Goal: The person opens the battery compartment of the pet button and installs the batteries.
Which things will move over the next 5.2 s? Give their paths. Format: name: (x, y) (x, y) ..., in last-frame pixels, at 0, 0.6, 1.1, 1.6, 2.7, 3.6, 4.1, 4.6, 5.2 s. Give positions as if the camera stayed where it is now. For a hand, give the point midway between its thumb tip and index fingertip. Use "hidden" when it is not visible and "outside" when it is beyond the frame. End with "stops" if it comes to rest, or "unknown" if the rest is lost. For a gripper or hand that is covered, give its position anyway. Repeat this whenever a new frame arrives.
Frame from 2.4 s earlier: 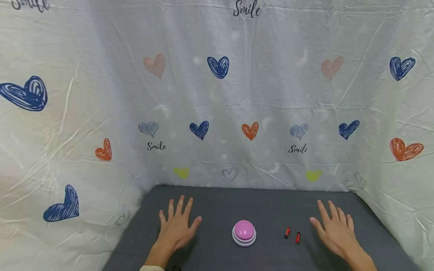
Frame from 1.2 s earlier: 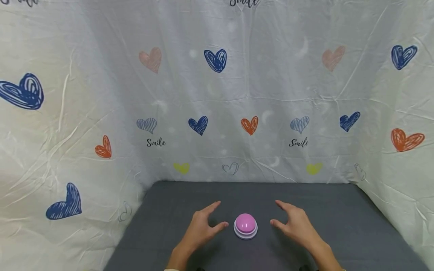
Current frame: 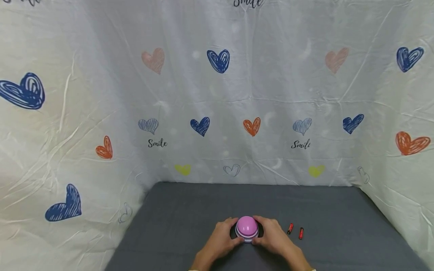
pink and white pet button: (247, 229) (247, 229) (245, 220) (242, 206) (243, 206) (244, 219) (245, 232) (246, 234) (246, 236)
white battery cover: hidden hidden hidden hidden (243, 199) (244, 213) (245, 225) (246, 228) (246, 230)
left hand: (228, 225) (229, 225) (226, 215) (221, 201) (219, 198) (222, 214) (223, 226) (224, 230) (224, 230)
right hand: (238, 225) (239, 225) (238, 217) (239, 207) (240, 201) (240, 213) (241, 225) (241, 230) (242, 231)

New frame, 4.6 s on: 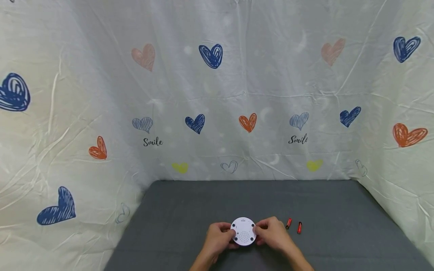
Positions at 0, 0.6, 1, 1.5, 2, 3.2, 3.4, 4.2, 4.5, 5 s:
white battery cover: (243, 225) (243, 226) (242, 226) (240, 226) (239, 227) (237, 228) (242, 221) (306, 215) (317, 231) (317, 235)
right hand: (239, 227) (239, 228) (238, 217) (227, 220) (227, 222) (225, 218) (231, 212) (290, 208) (301, 221) (301, 223)

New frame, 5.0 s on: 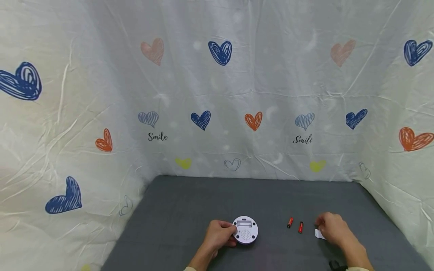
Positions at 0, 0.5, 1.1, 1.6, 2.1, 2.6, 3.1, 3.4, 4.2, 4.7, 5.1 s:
red and black battery: (300, 227) (300, 227) (300, 228) (299, 224) (286, 215) (267, 217) (253, 220) (250, 221) (243, 223) stops
right hand: (302, 222) (289, 217) (284, 226) (281, 223) (267, 213) (251, 215) (238, 218) (236, 219) (230, 220) (238, 212) (236, 218)

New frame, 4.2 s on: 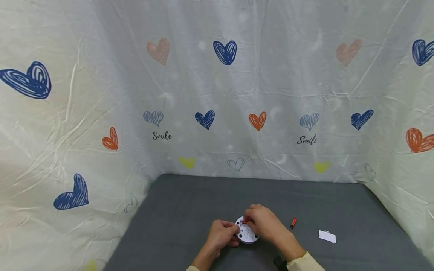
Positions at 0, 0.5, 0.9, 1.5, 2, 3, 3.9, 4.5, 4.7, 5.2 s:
red and black battery: (294, 223) (294, 223) (294, 223) (294, 223) (294, 223) hidden (291, 223) (281, 217) (276, 210) (261, 208)
right hand: (233, 219) (241, 212) (239, 217) (239, 219) (239, 218) (267, 208) (278, 220) (266, 214) (259, 209) (244, 207)

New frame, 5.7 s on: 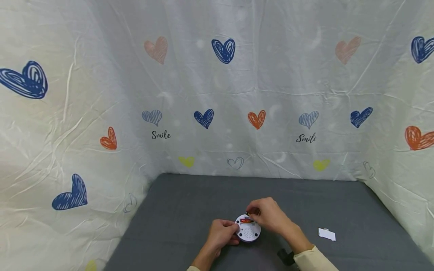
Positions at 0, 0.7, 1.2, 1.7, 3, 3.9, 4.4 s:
red and black battery: (250, 213) (245, 220) (246, 220) (245, 221) hidden (247, 221) (247, 221)
right hand: (235, 212) (230, 219) (232, 220) (233, 213) (232, 217) (254, 213) (276, 215)

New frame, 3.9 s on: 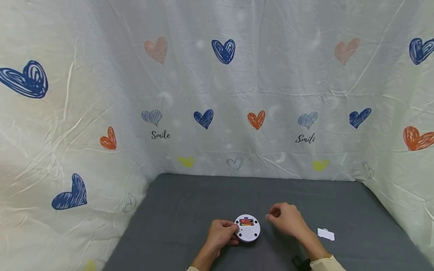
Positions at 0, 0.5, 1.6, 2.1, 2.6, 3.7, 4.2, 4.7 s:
white battery cover: (326, 234) hidden (323, 233) (323, 233) (321, 233) (312, 227) (303, 223) (289, 217)
right hand: (253, 213) (275, 215) (304, 228) (304, 231) (304, 231) (295, 225) (286, 222) (273, 215)

